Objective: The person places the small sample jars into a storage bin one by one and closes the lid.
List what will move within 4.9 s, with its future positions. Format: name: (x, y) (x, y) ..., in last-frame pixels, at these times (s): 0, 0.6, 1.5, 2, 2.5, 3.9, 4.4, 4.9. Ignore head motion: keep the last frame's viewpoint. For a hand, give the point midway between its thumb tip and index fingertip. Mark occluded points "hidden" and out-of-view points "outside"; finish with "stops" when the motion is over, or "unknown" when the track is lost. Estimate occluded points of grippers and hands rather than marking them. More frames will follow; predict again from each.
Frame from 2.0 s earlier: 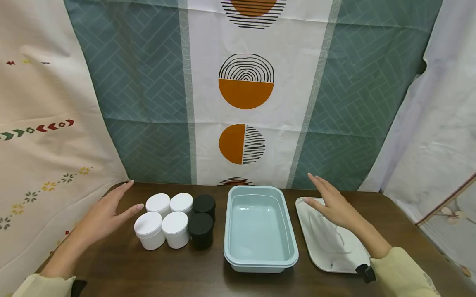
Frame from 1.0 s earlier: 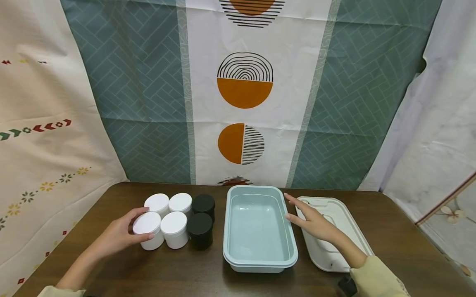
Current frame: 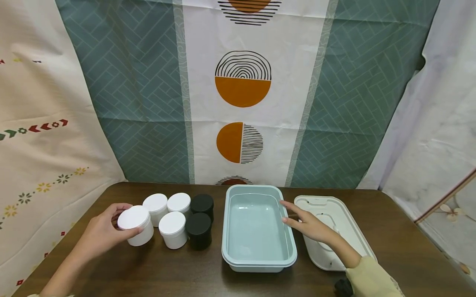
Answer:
white plastic jar: (137, 224) (143, 205) (225, 207) (258, 225) (269, 240) (272, 245) stops
left hand: (135, 219) (140, 201) (224, 204) (258, 223) (270, 238) (223, 210) (163, 189) (150, 198)

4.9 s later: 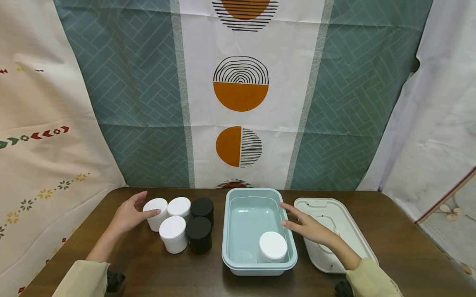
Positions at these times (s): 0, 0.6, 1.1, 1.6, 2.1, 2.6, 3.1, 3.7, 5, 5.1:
white plastic jar: (156, 213) (156, 213) (153, 207) (151, 195) (171, 193) (203, 200) (231, 213) (247, 238) (245, 248) (245, 248)
left hand: (150, 202) (153, 210) (148, 202) (146, 189) (169, 188) (200, 196) (230, 210) (247, 234) (241, 243) (238, 240)

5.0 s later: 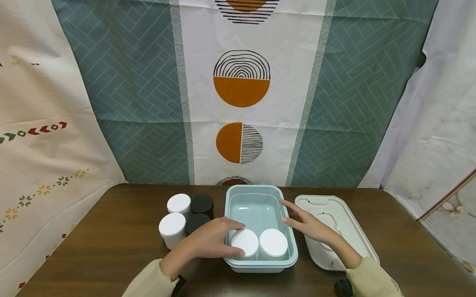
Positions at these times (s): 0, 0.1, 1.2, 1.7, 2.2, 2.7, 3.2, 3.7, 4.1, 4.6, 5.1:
white plastic jar: (173, 229) (173, 229) (173, 229) (174, 230) (172, 231) (165, 223) (177, 206) (217, 202) (245, 205) (262, 212) (265, 218)
left hand: (242, 241) (238, 238) (172, 218) (170, 226) (169, 226) (162, 219) (173, 203) (214, 198) (243, 202) (261, 208) (264, 216)

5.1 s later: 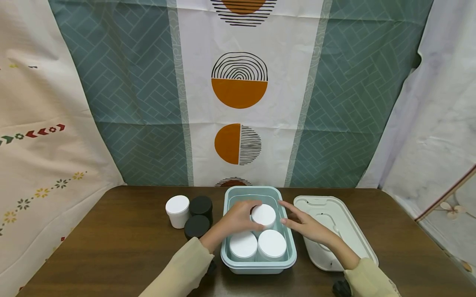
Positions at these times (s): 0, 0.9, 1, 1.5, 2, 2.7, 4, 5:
white plastic jar: (178, 211) (178, 211) (178, 211) (178, 211) (178, 211) (177, 212) (170, 197) (209, 192)
left hand: (262, 216) (260, 220) (258, 220) (228, 206) (189, 196) (175, 204) (165, 189) (206, 186)

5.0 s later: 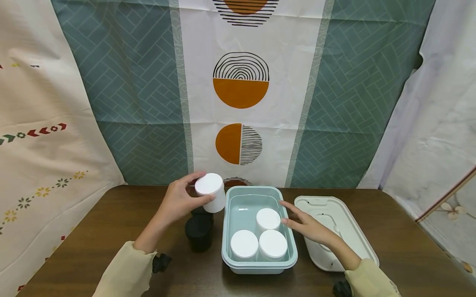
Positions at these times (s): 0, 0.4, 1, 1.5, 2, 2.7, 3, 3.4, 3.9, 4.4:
white plastic jar: (211, 191) (236, 198) (245, 210) (244, 216) (244, 220) stops
left hand: (207, 186) (233, 193) (244, 206) (244, 212) (243, 216) (236, 217) (224, 214) (203, 213) (197, 222) (195, 227)

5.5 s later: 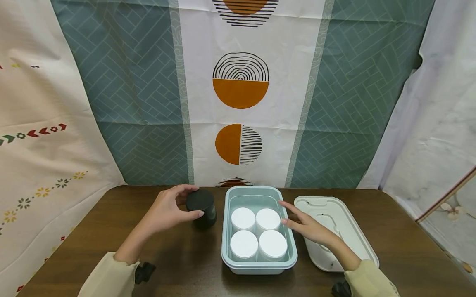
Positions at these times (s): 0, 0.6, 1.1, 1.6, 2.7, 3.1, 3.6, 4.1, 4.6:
black plastic jar: (202, 208) (223, 190) (248, 189) (256, 197) (264, 203) stops
left hand: (198, 202) (220, 185) (245, 184) (254, 192) (258, 200) (253, 195) (226, 191) (203, 196) (199, 203)

